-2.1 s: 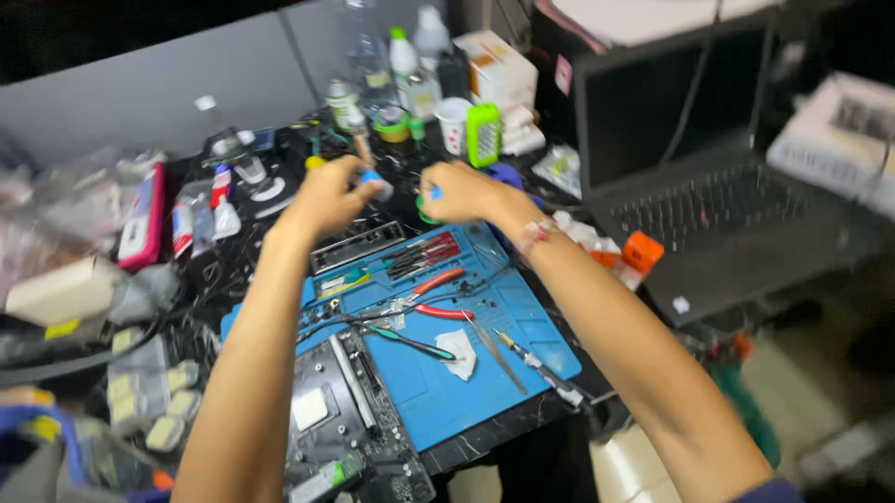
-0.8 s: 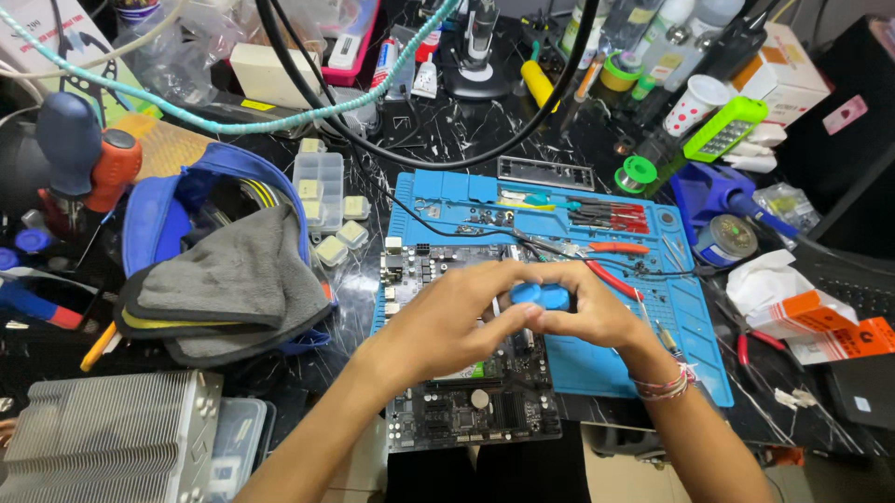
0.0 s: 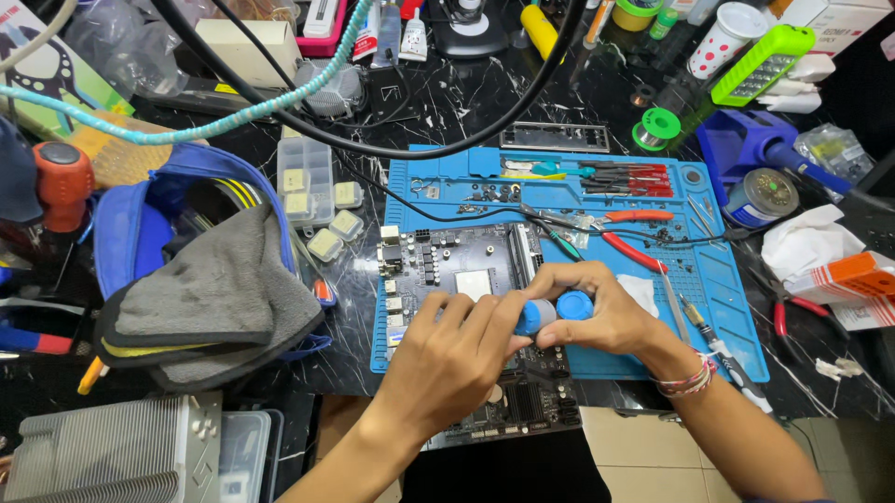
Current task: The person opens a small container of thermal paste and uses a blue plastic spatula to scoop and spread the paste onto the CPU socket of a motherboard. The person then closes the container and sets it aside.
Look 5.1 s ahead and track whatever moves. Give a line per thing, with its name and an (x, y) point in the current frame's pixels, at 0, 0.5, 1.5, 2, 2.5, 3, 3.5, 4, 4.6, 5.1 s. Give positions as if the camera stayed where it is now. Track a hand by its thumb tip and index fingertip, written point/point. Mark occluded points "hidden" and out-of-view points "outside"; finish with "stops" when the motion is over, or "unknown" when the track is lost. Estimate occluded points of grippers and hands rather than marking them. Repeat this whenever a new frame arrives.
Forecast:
small grey thermal paste jar: (541, 314) (535, 331) (611, 337) hidden hidden hidden hidden hidden (636, 333) (740, 356)
blue screw cap: (527, 319) (522, 337) (595, 338) (611, 343) (597, 343) (600, 337) (600, 329) (605, 327) (647, 331) (750, 353)
small jar with blue lid: (573, 307) (573, 322) (627, 358) (630, 355) (631, 357) (632, 354) (636, 354) (660, 349) (718, 358) (812, 373)
left hand: (531, 334)/(515, 299) (549, 355)/(496, 340) (578, 348)/(590, 322) (584, 350)/(604, 326) (581, 354)/(595, 317) (572, 346)/(607, 312) (599, 341)/(582, 311) (581, 338)/(598, 310) (639, 351)/(649, 325) (737, 371)/(747, 345)
right hand: (536, 340)/(523, 309) (535, 351)/(516, 322) (593, 346)/(609, 306) (583, 347)/(618, 306) (588, 350)/(622, 310) (586, 341)/(623, 302) (596, 342)/(624, 302) (647, 362)/(692, 322) (694, 356)/(746, 360) (801, 368)/(832, 365)

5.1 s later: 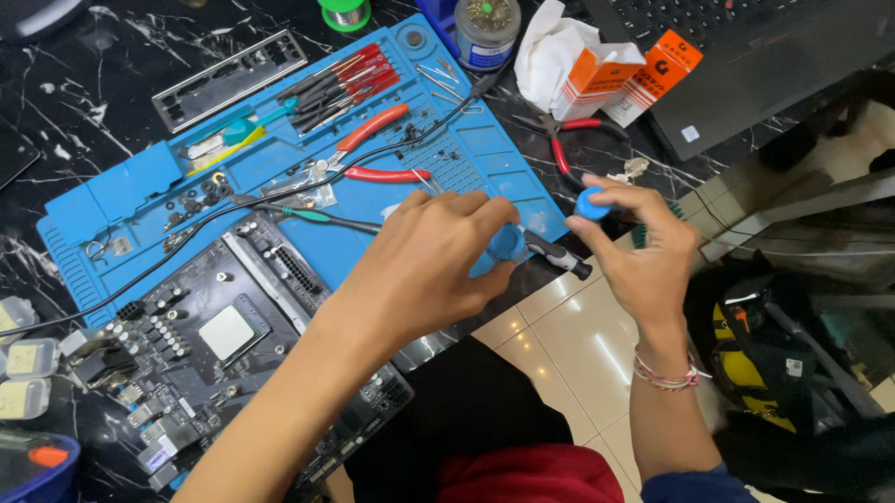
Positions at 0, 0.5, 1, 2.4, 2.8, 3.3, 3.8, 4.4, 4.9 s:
small grey thermal paste jar: (499, 251) (525, 238) hidden (405, 260) (405, 272) (406, 287) (396, 280) (404, 267) (398, 269)
blue screw cap: (506, 243) (531, 230) (383, 288) hidden (394, 278) (397, 288) (391, 282) (384, 276) (374, 275)
left hand: (504, 269)/(499, 236) (535, 255)/(529, 221) (388, 320)/(374, 282) (390, 286)/(382, 276) (388, 277)/(356, 290) (376, 315)/(393, 280) (358, 272)/(342, 252) (373, 303)/(380, 268) (385, 312)/(375, 252)
right hand: (569, 217)/(590, 201) (614, 214)/(604, 221) (397, 327)/(390, 291) (405, 295)/(424, 274) (396, 294)/(414, 272) (404, 301)/(418, 264) (394, 295)/(399, 249) (396, 288)/(405, 235) (399, 296)/(425, 218)

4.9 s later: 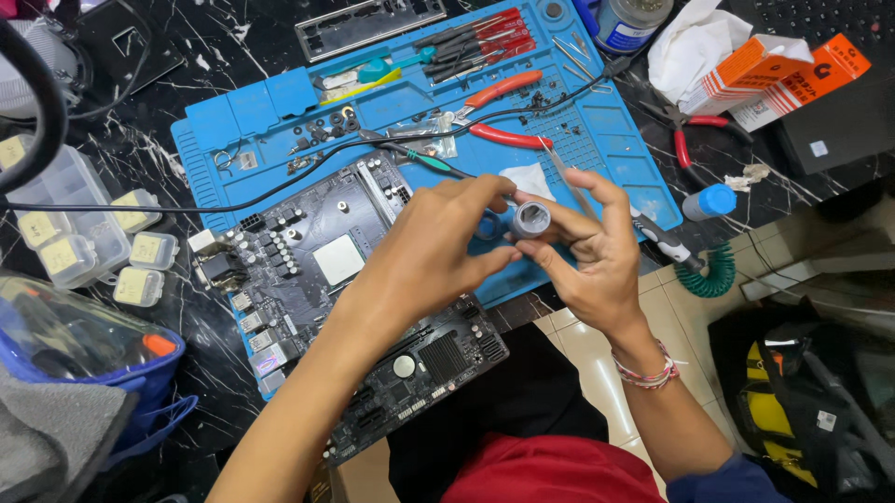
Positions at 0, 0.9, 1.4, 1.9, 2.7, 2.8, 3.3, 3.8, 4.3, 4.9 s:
small grey thermal paste jar: (530, 219) (455, 189) (404, 161) (383, 150) (390, 159) (395, 164) (378, 267) (345, 331) (298, 331) (296, 336)
teal plastic spatula: hidden hidden hidden hidden (374, 75) (388, 100) (429, 256) (339, 258) (338, 265) (321, 322)
left hand: (509, 258)/(515, 197) (460, 216)/(446, 191) (412, 185)/(395, 154) (393, 167)/(371, 146) (399, 179)/(381, 155) (407, 187)/(382, 151) (396, 290)/(370, 256) (356, 342)/(322, 329) (310, 343)/(277, 322) (308, 341)/(271, 321)
right hand: (518, 248)/(568, 173) (498, 182)/(482, 135) (401, 53)/(389, 43) (402, 43)/(408, 33) (410, 60)/(405, 54) (422, 79)/(422, 79) (458, 232)/(454, 222) (361, 259)/(353, 234) (353, 249)/(353, 240) (350, 301)/(341, 301)

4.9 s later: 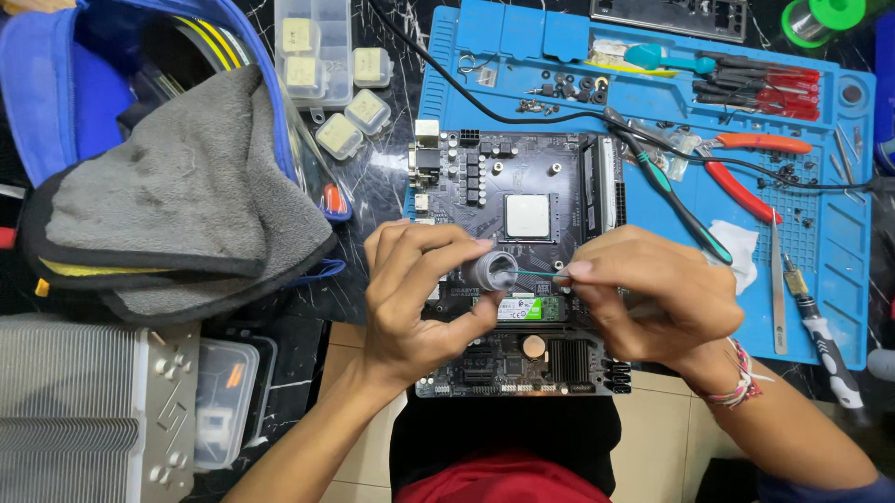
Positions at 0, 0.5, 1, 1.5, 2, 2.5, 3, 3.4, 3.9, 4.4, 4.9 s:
teal plastic spatula: (540, 274) (528, 281) (527, 276) (526, 275) (528, 276) (530, 282) (532, 279) (548, 274) (555, 252) (565, 236) (572, 170)
left hand: (498, 282)/(486, 246) (494, 283)/(479, 255) (493, 282)/(480, 255) (489, 279)/(478, 256) (486, 282)/(480, 255) (484, 281)/(477, 257) (482, 283)/(476, 257) (484, 285)/(475, 258) (499, 289)/(470, 259) (501, 280)/(479, 251) (496, 277)/(469, 241)
right hand: (583, 271)/(576, 267) (573, 288)/(562, 282) (567, 290)/(560, 279) (566, 288)/(556, 279) (569, 282)/(555, 279) (561, 290)/(556, 284) (563, 279)/(561, 265) (576, 268)/(576, 255) (589, 241)/(586, 236) (595, 220)/(585, 221) (607, 156)/(601, 155)

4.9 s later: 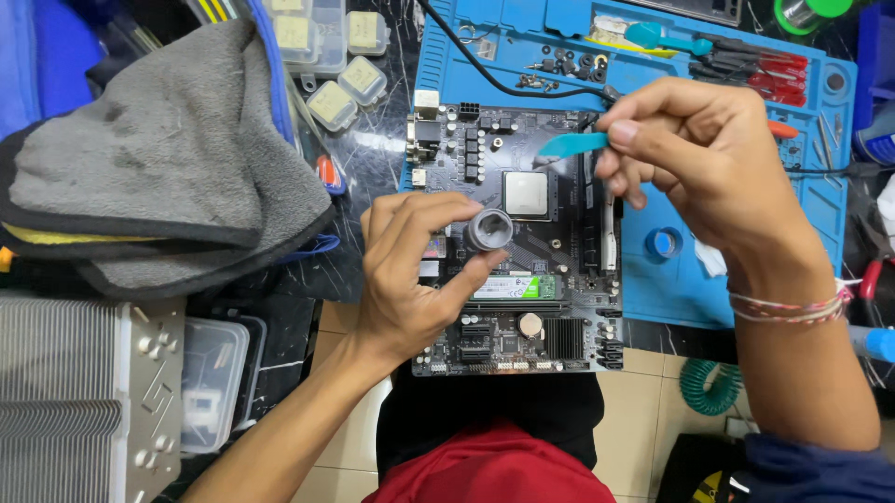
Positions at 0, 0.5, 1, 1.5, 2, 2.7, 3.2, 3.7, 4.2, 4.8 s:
teal plastic spatula: (576, 144) (566, 173) (548, 171) (541, 168) stops
right hand: (612, 130)/(606, 130) (600, 150)/(590, 153) (586, 134)/(557, 152) (568, 131)/(546, 141) (571, 134)/(546, 144) (561, 130)/(541, 147) (565, 131)/(544, 145) (565, 128)/(545, 146) (570, 121)/(549, 126) (549, 136)/(539, 129)

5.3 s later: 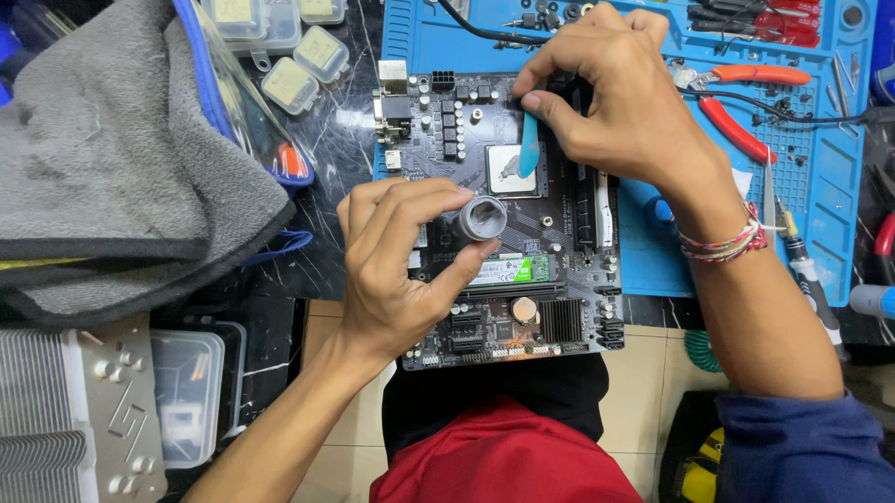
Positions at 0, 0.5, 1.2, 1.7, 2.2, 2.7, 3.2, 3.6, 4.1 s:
right hand: (530, 104)/(525, 98) (536, 103)/(526, 98) (547, 75)/(538, 74) (532, 76)/(530, 72) (525, 79)/(520, 77) (528, 76)/(523, 74) (532, 75)/(528, 72) (531, 84)/(526, 83) (549, 60)/(547, 68)

